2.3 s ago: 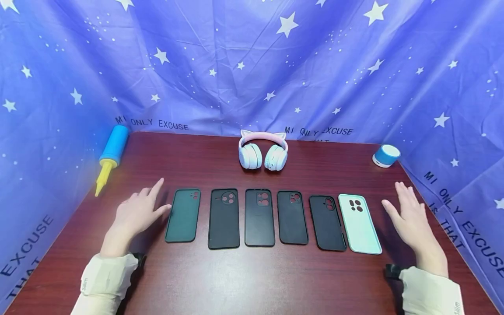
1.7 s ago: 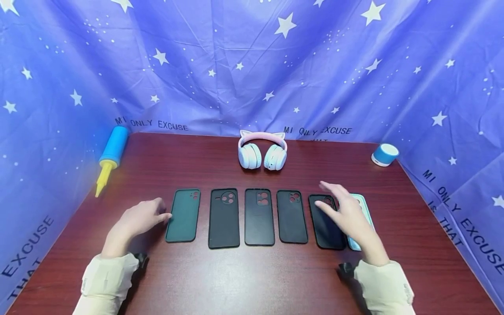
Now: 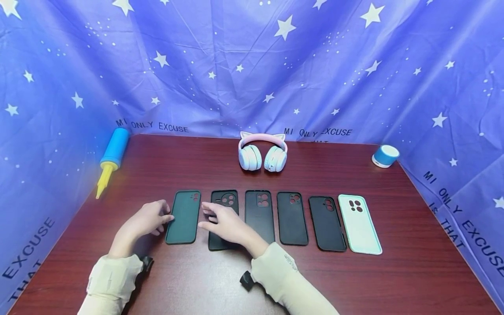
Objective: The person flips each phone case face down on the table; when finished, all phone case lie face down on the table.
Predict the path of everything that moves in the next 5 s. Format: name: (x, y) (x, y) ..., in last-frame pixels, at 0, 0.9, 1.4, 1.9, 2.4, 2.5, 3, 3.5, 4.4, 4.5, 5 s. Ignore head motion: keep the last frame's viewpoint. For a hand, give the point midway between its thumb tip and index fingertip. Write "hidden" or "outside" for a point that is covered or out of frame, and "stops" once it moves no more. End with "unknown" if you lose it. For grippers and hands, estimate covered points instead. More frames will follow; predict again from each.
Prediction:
left hand: (172, 219) (172, 216) (172, 211) (175, 211) (179, 207) (180, 207) (186, 210) (178, 213) (176, 212) (177, 210) (195, 202)
right hand: (203, 214) (194, 219) (192, 218) (187, 219) (187, 216) (187, 215) (188, 214) (192, 214) (192, 219) (194, 216) (221, 204)

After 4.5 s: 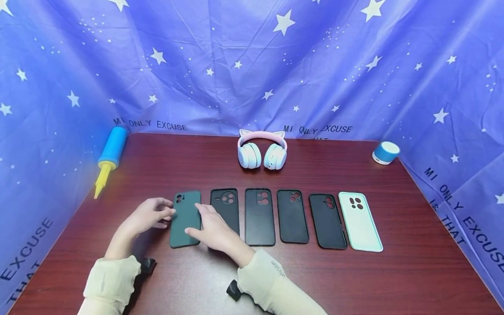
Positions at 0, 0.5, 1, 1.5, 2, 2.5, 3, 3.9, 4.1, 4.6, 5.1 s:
left hand: (176, 210) (194, 201) (213, 207) (213, 205) (213, 205) (215, 202) (217, 199) (222, 206) (221, 208) (216, 206) (212, 205)
right hand: (194, 216) (220, 203) (236, 206) (235, 207) (235, 207) (230, 209) (229, 206) (228, 207) (229, 205) (239, 202) (236, 208)

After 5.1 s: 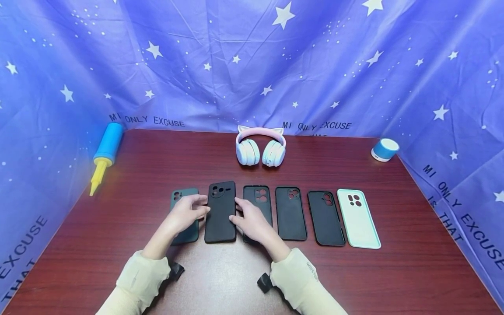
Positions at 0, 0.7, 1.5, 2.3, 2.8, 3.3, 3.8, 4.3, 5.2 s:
left hand: (210, 203) (209, 201) (235, 195) (248, 199) (246, 199) (249, 198) (254, 195) (256, 199) (251, 204)
right hand: (234, 206) (232, 207) (265, 196) (269, 200) (268, 200) (264, 202) (263, 199) (262, 200) (271, 197)

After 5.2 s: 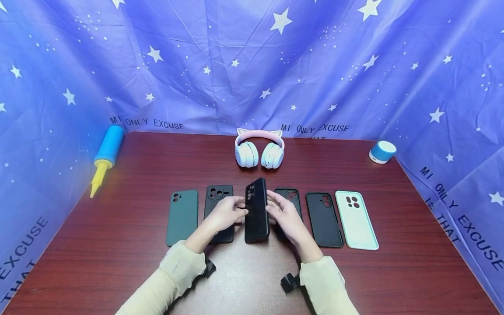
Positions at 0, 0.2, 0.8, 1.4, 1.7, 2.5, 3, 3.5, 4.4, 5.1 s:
left hand: (250, 205) (249, 204) (246, 202) (252, 196) (268, 193) (283, 202) (281, 200) (282, 200) (289, 203) (283, 202)
right hand: (269, 198) (271, 199) (270, 203) (275, 199) (289, 195) (302, 200) (302, 198) (295, 200) (295, 195) (303, 196)

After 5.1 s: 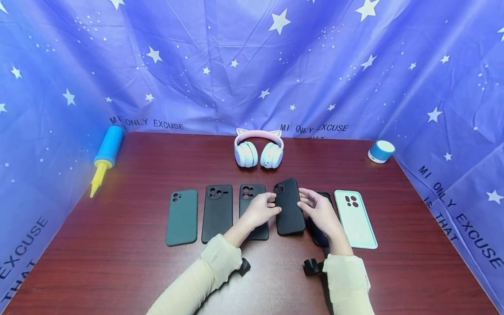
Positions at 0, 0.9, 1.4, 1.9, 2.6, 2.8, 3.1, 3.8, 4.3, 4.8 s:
black phone case with narrow camera cutout: (323, 219) (323, 219) (323, 219) (323, 220) (321, 212) (319, 210) stops
left hand: (283, 202) (282, 202) (297, 195) (319, 211) (315, 203) (314, 202) (314, 201) (319, 200) (318, 205) (318, 205)
right hand: (302, 195) (303, 202) (322, 195) (338, 204) (335, 201) (332, 200) (330, 199) (323, 196) (328, 194) (337, 196)

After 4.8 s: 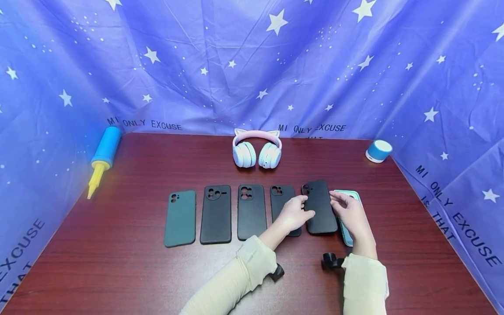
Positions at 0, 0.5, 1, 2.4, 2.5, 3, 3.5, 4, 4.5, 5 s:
pale mint phone case: (354, 218) (354, 218) (354, 218) (349, 211) (350, 211) (349, 210) (345, 205) stops
left hand: (316, 204) (316, 205) (330, 203) (347, 211) (347, 211) (346, 209) (343, 204) (346, 201) (349, 203) (350, 204)
right hand: (335, 196) (331, 202) (353, 195) (366, 203) (366, 203) (362, 202) (358, 196) (355, 194) stops

